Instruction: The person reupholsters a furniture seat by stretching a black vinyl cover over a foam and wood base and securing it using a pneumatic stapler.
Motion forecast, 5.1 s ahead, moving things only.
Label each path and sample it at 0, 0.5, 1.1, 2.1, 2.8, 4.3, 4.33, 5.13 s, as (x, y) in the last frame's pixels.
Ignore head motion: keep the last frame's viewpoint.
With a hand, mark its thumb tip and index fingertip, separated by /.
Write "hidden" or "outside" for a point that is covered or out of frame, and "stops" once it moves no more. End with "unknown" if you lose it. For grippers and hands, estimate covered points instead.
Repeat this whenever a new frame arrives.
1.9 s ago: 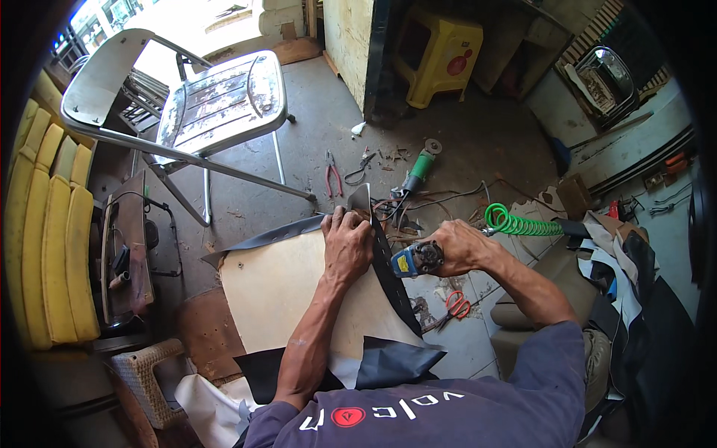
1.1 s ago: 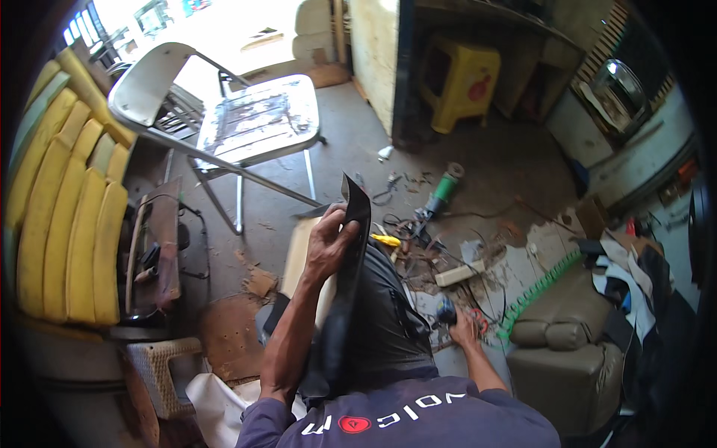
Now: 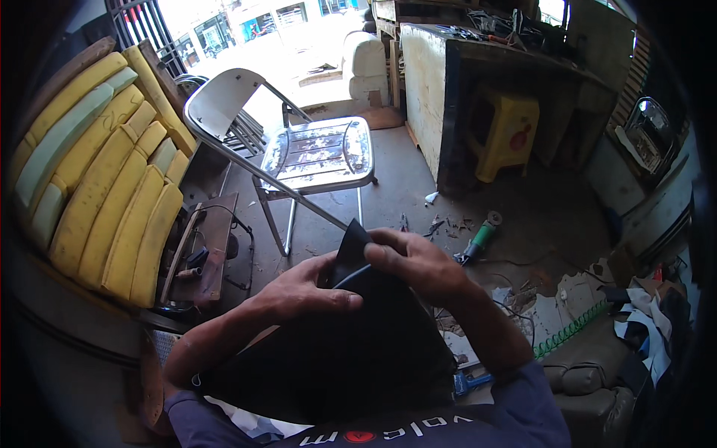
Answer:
wooden seat with black vinyl cover: (342, 347) (341, 346) (368, 405) (391, 362) (377, 359) (360, 320) (361, 316) (371, 315)
blue pneumatic stapler: (467, 382) (467, 382) (467, 382) (467, 382) (467, 382) (467, 382) (467, 382) (468, 360)
left hand: (363, 302)/(362, 265) (364, 295)/(362, 288) (424, 350)/(411, 372) (444, 326)/(425, 334) (384, 293)/(390, 283) (429, 340)/(422, 345) stops
right hand: (371, 254)/(358, 255) (328, 217)/(343, 243) (291, 279)/(301, 273) (378, 257)/(366, 235) (351, 236)/(348, 215) (463, 347)/(457, 340) (459, 359)/(464, 352) (468, 372)/(470, 359)

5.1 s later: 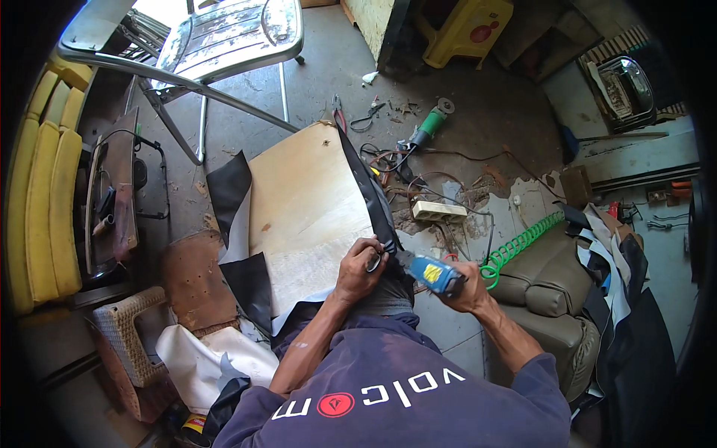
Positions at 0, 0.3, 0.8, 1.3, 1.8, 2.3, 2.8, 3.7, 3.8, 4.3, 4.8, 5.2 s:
blue pneumatic stapler: (432, 273) (415, 278) (423, 272) (419, 271) (432, 246) (411, 215) (418, 232) (424, 245) (429, 244) (428, 252) (412, 276) (432, 263)
left hand: (384, 254)/(377, 258) (381, 254)/(376, 258) (382, 255)/(379, 255) (383, 255)/(379, 253) (395, 246)/(386, 246) (391, 245)/(384, 245) (389, 245)/(385, 242) (378, 257)/(362, 256) (388, 284)/(366, 273) (388, 252)/(381, 254) stops
right hand: (433, 287)/(434, 272) (421, 288)/(421, 274) (425, 282)/(428, 269) (428, 279)/(422, 263) (437, 254)/(433, 239) (426, 224)/(424, 211) (434, 238)/(430, 228) (432, 253)/(434, 245) (434, 252)/(438, 244) (432, 263)/(436, 254) (418, 289)/(426, 279) (438, 268)/(440, 259)

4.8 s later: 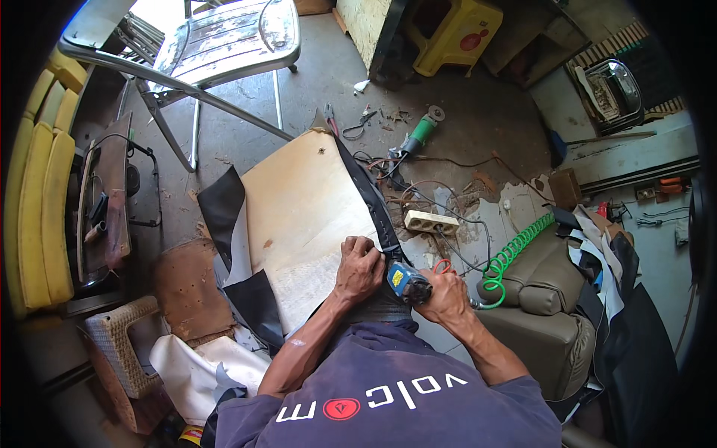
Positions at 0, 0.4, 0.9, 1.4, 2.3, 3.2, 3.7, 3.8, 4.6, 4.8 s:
wooden seat with black vinyl cover: (305, 230) (309, 232) (309, 234) (311, 232) (306, 232) (198, 164) (312, 211) (319, 243) (314, 294) (308, 317)
blue pneumatic stapler: (408, 281) (428, 267) (420, 267) (434, 266) (416, 277) (427, 309) (427, 309) (427, 309) hidden hidden
left hand: (382, 258)/(377, 258) (384, 260)/(378, 262) (385, 264)/(379, 263) (383, 275)/(378, 264) (387, 256)/(381, 250) (116, 308)/(96, 286) (165, 312)/(170, 279) (142, 294)/(130, 260) (277, 275)/(271, 255) (283, 321)/(275, 300)
right hand: (414, 294)/(422, 284) (433, 273)/(435, 263) (434, 274)/(429, 258) (424, 282)/(433, 275) (414, 290)/(421, 280) (405, 258)/(410, 240) (436, 113)/(426, 112) (416, 114)/(415, 111) (311, 235)/(290, 216) (317, 260)/(297, 256)

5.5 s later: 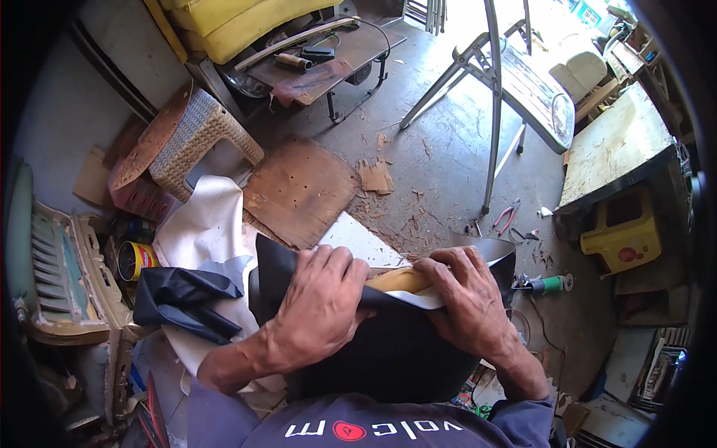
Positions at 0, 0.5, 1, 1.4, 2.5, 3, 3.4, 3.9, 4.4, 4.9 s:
wooden seat with black vinyl cover: (383, 342) (388, 340) (395, 337) (392, 332) (463, 389) (494, 363) (557, 299) (421, 267) (460, 267) (461, 265)
blue pneumatic stapler: (444, 387) (444, 387) (444, 387) (444, 387) (444, 387) (444, 387) (444, 387) (444, 387) (432, 380) (480, 368)
left hand: (366, 307)/(368, 270) (358, 288)/(359, 274) (350, 284)/(361, 273) (366, 271)/(335, 270) (367, 420)/(423, 376) (464, 344)/(498, 298) (549, 356)/(580, 305) (463, 349)/(474, 322) (466, 341)/(484, 320) (462, 334)/(483, 318)
right hand: (435, 305)/(426, 266) (439, 292)/(432, 265) (447, 290)/(447, 278) (436, 277)/(455, 271) (420, 403)/(447, 414) (527, 325)/(534, 314) (529, 313)/(505, 310) (467, 329)/(460, 337) (425, 382)/(432, 373) (473, 377)/(478, 376)

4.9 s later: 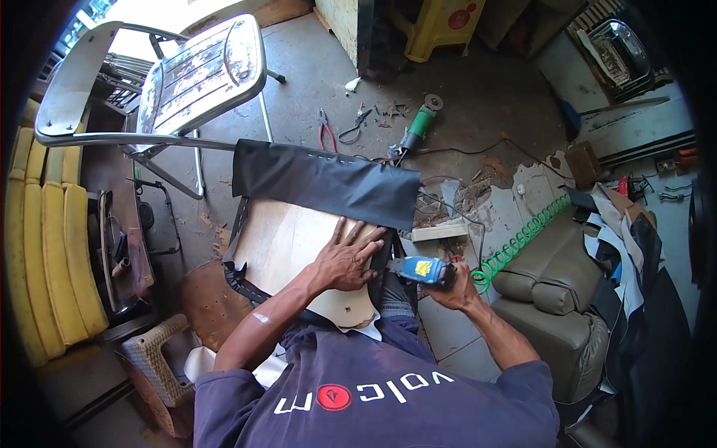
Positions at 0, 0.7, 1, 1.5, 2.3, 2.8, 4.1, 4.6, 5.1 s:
wooden seat with black vinyl cover: (316, 241) (319, 238) (318, 238) (317, 239) (261, 328) (263, 316) (308, 303) (296, 299) (303, 336)
blue pneumatic stapler: (423, 270) (408, 267) (411, 258) (436, 260) (437, 315) stops
left hand: (375, 274)/(379, 242) (372, 277)/(381, 242) (371, 277)/(380, 238) (377, 270)/(373, 228) (181, 377)/(179, 221) (264, 254)/(259, 186) (302, 201)/(294, 155) (302, 178)/(304, 193) (404, 202)/(371, 200)
right hand: (422, 286)/(428, 277) (413, 278)/(419, 269) (415, 264)/(420, 255) (432, 263)/(433, 249) (394, 199)/(320, 133) (319, 184)/(221, 203) (357, 187)/(378, 184) (297, 142)/(325, 131) (252, 152)/(323, 141)

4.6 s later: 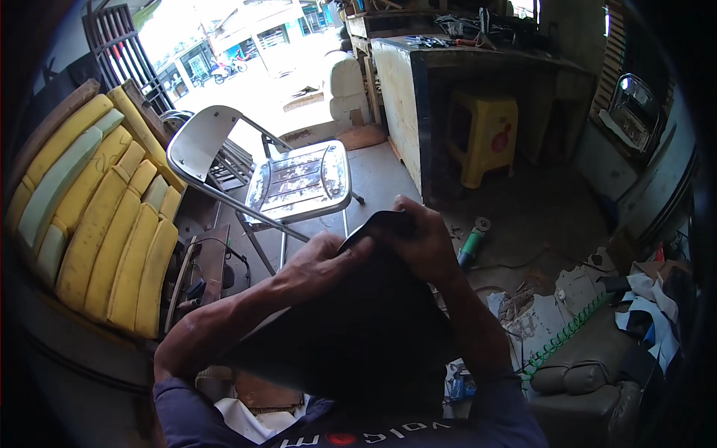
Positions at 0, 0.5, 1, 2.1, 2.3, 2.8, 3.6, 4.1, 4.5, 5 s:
wooden seat with black vinyl cover: (353, 325) (351, 345) (351, 358) (344, 322) (342, 319) (350, 322) (350, 339) (357, 337) (354, 348) (350, 345)
blue pneumatic stapler: (460, 388) (460, 388) (460, 388) (460, 388) (460, 388) (460, 388) (460, 388) (465, 389) (470, 357) (438, 351)
left hand: (372, 247)/(371, 266) (415, 254)/(408, 271) (366, 260)/(373, 254) (348, 261)/(349, 252) (349, 259)/(351, 250) (359, 267)/(363, 255) (431, 299)/(424, 310) (428, 347)/(419, 348) (418, 336)/(413, 338) (420, 340)/(413, 342)
right hand: (371, 234)/(386, 230) (348, 232)/(385, 235) (304, 277)/(318, 263) (257, 397)/(239, 360) (272, 416)/(244, 396) (296, 371)/(272, 345) (377, 341)/(378, 337) (466, 401)/(468, 386) (462, 370)/(469, 366) (445, 360)/(454, 357)

